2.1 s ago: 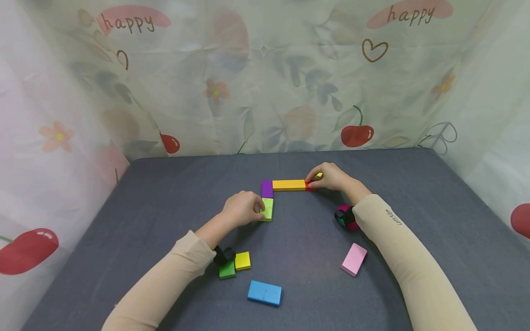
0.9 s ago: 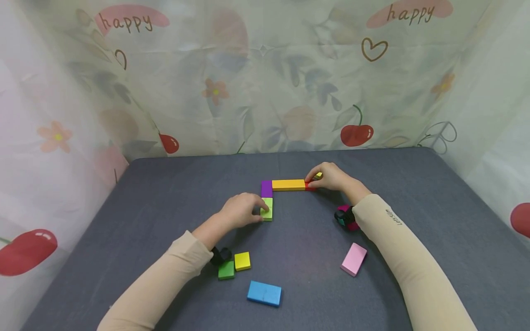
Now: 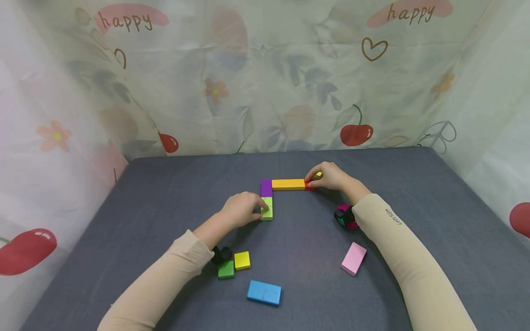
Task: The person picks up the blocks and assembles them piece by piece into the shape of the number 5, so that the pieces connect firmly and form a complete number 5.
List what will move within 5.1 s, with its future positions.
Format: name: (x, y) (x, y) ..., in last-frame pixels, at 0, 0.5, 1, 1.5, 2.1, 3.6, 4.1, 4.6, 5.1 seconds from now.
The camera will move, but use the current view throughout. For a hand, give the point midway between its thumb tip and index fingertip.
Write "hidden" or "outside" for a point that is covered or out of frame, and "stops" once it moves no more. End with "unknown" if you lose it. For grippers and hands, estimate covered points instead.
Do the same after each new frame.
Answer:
long yellow block: (320, 175) (320, 175) (320, 175) (320, 175) (320, 175) (327, 174) (320, 177) (314, 184) (309, 188)
right hand: (306, 184) (306, 184) (306, 184) (306, 184) (320, 177) (333, 176) (327, 179) (322, 185) (317, 190)

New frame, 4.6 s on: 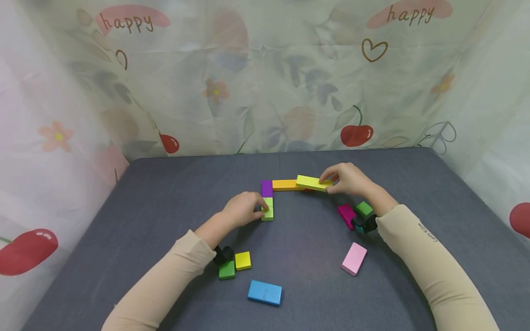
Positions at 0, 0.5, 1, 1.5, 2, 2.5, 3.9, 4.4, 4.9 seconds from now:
long yellow block: (315, 184) (310, 189) (307, 191) (302, 196) (298, 202) (297, 205) (293, 211) stops
right hand: (322, 186) (318, 190) (316, 192) (311, 197) (307, 202) (305, 205) (301, 210) unknown

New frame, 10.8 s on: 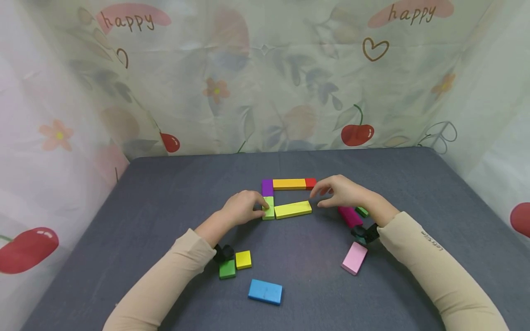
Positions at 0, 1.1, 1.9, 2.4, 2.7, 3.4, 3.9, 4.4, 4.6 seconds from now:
small green square block: (362, 211) (362, 211) (365, 209) (364, 209) (364, 208) (358, 198) (348, 198) (337, 200) (332, 202)
right hand: (314, 201) (357, 203) (363, 210) (363, 209) (363, 207) (357, 200) (347, 199) (337, 200) (332, 202)

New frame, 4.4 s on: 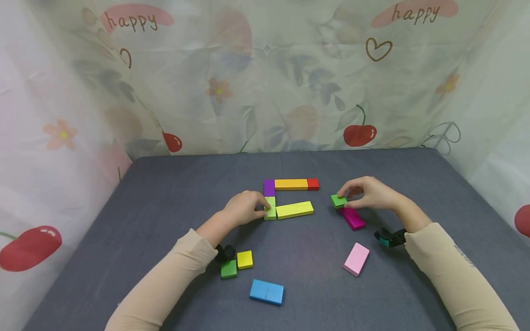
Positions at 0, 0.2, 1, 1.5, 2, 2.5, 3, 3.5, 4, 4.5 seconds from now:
small green square block: (339, 200) (334, 202) (324, 207) (321, 208) stops
right hand: (339, 201) (334, 202) (325, 206) (322, 207) stops

